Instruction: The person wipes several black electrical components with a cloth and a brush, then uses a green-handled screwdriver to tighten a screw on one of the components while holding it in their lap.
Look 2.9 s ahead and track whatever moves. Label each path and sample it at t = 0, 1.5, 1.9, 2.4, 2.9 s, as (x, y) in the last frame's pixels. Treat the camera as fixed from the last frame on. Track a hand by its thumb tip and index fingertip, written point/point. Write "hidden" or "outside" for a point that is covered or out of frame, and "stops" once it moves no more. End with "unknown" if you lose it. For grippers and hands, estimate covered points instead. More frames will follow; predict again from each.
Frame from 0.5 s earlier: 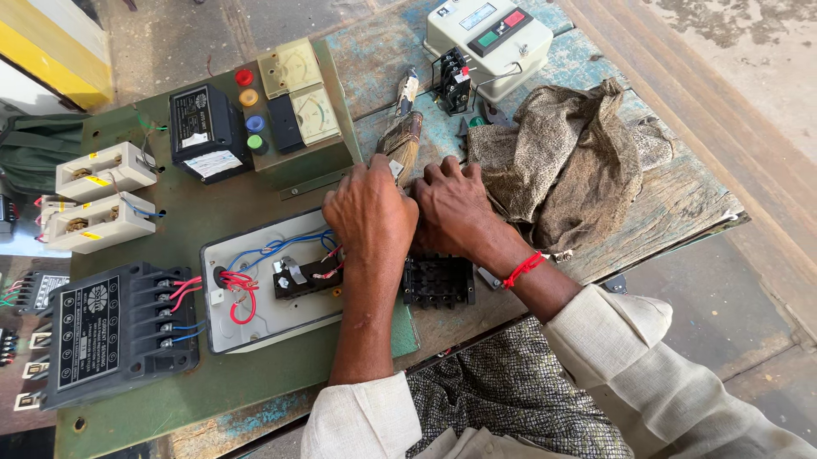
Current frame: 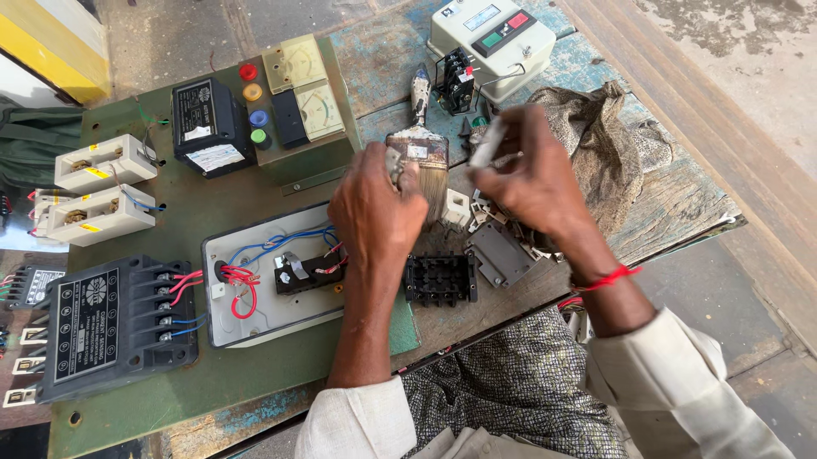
dirty brown cloth: (594, 153) (566, 139) (575, 125) (570, 130) (570, 130)
black contactor block: (440, 278) (440, 278) (440, 278) (443, 253) (429, 234)
small grey metal part: (393, 163) (428, 195) (443, 209) hidden hidden
left hand: (409, 174)/(392, 163) (428, 215)/(416, 201) (446, 212)/(420, 206) (492, 314)/(487, 232) (471, 285)/(467, 221)
right hand: (478, 177)/(500, 132) (547, 192)/(554, 177) (551, 171)/(560, 150) (528, 202)/(522, 187) (521, 204)/(520, 191)

